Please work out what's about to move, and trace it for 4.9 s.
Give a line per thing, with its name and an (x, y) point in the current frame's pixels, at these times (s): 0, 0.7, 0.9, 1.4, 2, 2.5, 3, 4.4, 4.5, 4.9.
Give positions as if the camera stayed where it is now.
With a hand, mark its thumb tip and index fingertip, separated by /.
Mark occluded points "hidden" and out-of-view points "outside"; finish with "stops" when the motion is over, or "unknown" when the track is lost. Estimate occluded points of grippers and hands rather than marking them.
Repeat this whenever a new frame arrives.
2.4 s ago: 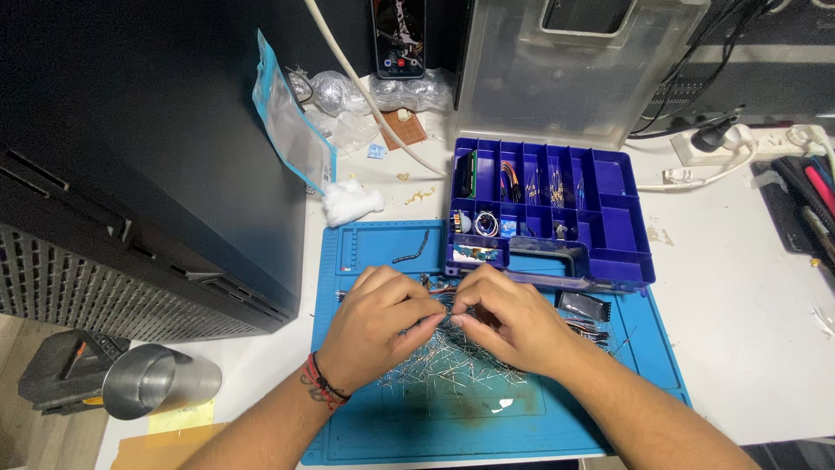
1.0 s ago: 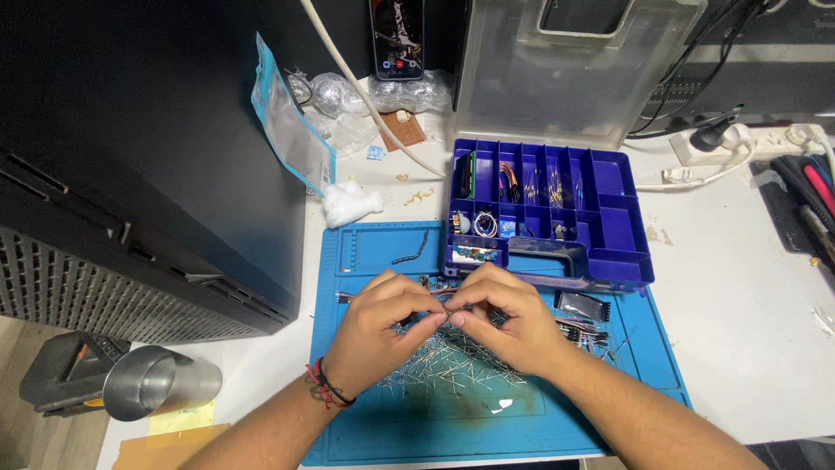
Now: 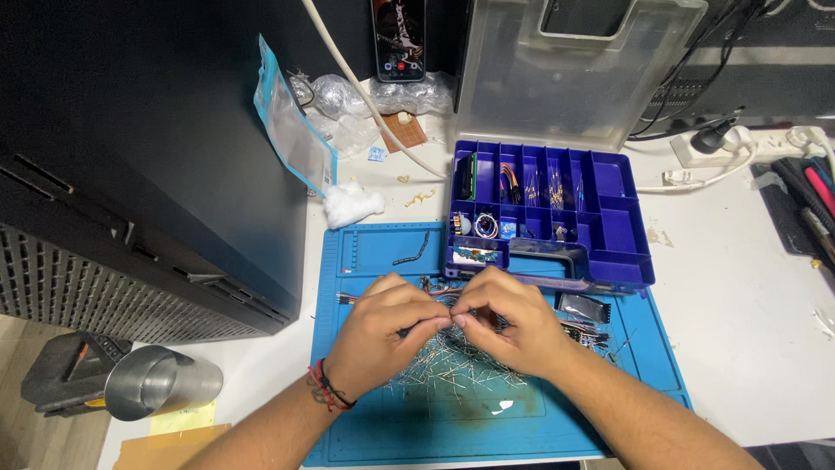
small blue resistor: (451, 315) (450, 310) (452, 310) (509, 245) (571, 195) hidden hidden hidden hidden hidden
left hand: (447, 322)/(449, 320) (437, 313)/(444, 312) (440, 315)/(445, 313) (440, 309)/(435, 279) (441, 323)/(441, 309) (436, 340)/(447, 319) (436, 320)/(429, 318) (436, 310)/(436, 310) stops
right hand: (457, 317)/(455, 313) (459, 312)/(456, 309) (462, 312)/(459, 312) (523, 244)/(518, 247) (576, 194)/(585, 192) (537, 227)/(537, 206) (451, 338)/(446, 317) (463, 305)/(466, 299) (462, 307)/(465, 302) (456, 310)/(457, 302)

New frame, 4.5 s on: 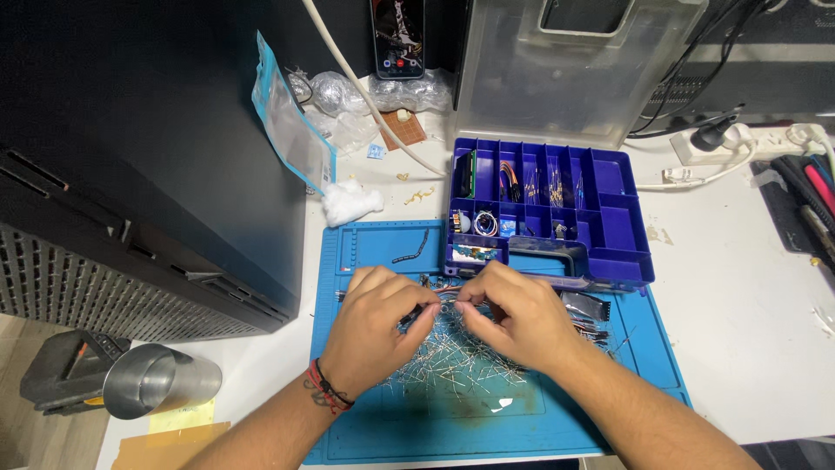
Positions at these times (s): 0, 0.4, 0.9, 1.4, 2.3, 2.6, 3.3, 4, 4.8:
right hand: (462, 305)/(465, 300) (456, 308)/(457, 300) (453, 312)/(452, 298) (449, 314)/(448, 297) (449, 314)/(446, 308) (456, 306)/(454, 306) (463, 300)/(463, 298) (456, 308)/(452, 287) (465, 292)/(461, 287)

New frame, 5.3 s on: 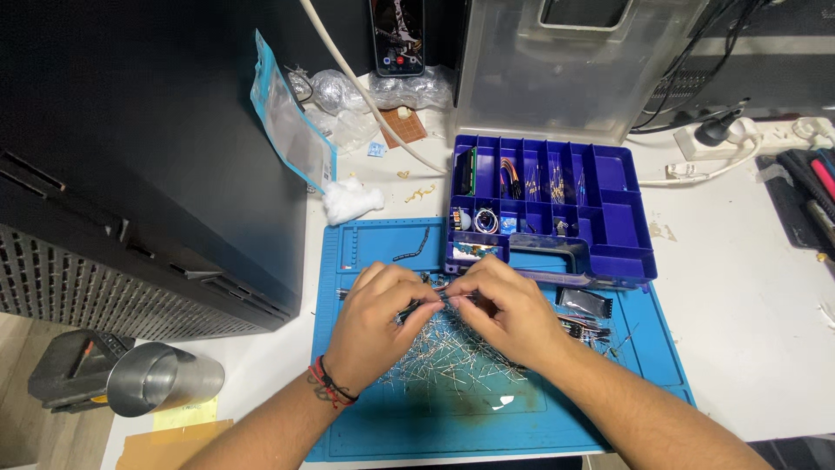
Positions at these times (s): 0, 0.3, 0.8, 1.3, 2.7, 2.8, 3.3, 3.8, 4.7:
left hand: (441, 305)/(435, 302) (443, 310)/(439, 303) (438, 304)/(445, 298) (439, 306)/(444, 299) (430, 298)/(429, 289) (430, 298)/(430, 289) (435, 343)/(455, 309) (440, 324)/(433, 327) (445, 314)/(446, 303)
right hand: (456, 302)/(450, 293) (452, 308)/(454, 285) (452, 300)/(451, 288) (452, 297)/(448, 296) (577, 182)/(593, 144) (582, 182)/(596, 143) (530, 225)/(529, 197) (466, 304)/(449, 283) (459, 311)/(460, 305)

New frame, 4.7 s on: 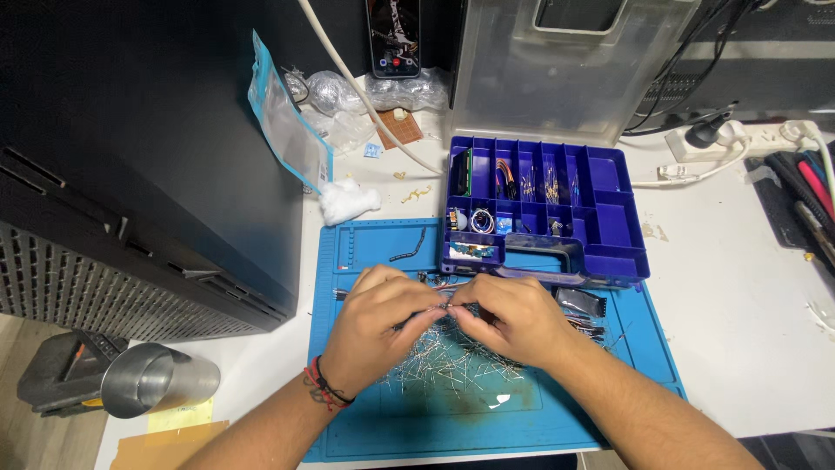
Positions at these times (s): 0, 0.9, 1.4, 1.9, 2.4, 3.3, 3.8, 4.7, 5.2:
small blue resistor: (447, 305) (446, 308) (447, 313) (451, 314) (448, 314) (450, 315) (448, 311) (448, 304) (538, 199)
left hand: (442, 313)/(443, 302) (440, 311)/(442, 307) (445, 321)/(437, 315) (446, 325)/(448, 313) (440, 319)/(446, 315) (441, 321)/(447, 316) (443, 319)/(445, 310) (437, 309)/(441, 304) (422, 290)/(428, 288)
right hand: (456, 310)/(457, 304) (454, 310)/(456, 303) (455, 313)/(457, 306) (456, 315)/(460, 310) (453, 318)/(455, 314) (455, 318)/(456, 312) (455, 314)/(455, 308) (457, 306)/(458, 299) (546, 207)/(540, 198)

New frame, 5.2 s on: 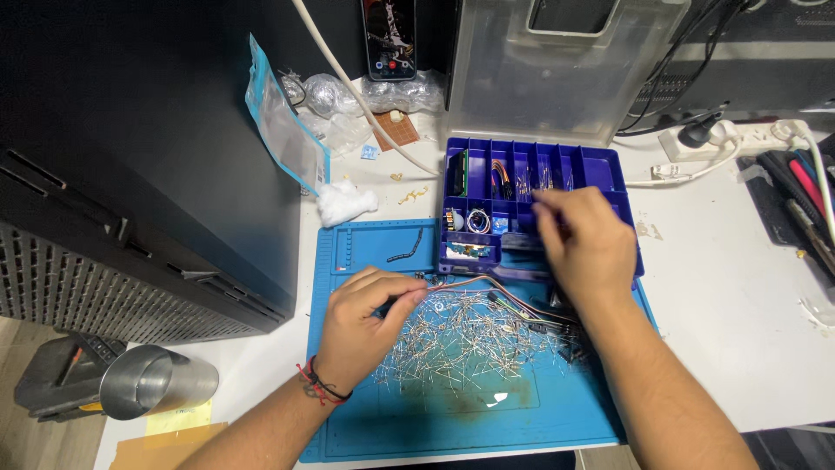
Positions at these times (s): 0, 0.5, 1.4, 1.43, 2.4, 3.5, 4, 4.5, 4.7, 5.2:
small blue resistor: hidden hidden hidden hidden hidden (426, 302) (436, 305) (453, 304) (449, 310) (444, 309)
left hand: (420, 289)/(426, 287) (426, 292)/(433, 293) (424, 331)/(438, 311) (425, 332)/(438, 312) (428, 313)/(427, 319) (419, 301)/(417, 311) (420, 302)/(421, 310) (417, 311)/(426, 302) (439, 318)/(442, 298) (434, 309)/(441, 308)
right hand: (542, 207)/(536, 198) (557, 189)/(572, 173) (462, 315)/(482, 295) (460, 317)/(480, 299) (453, 363)/(479, 335) (453, 319)/(488, 329) (451, 303)/(453, 305) (461, 303)/(467, 308) (454, 309)/(461, 313) (449, 310)/(446, 307)

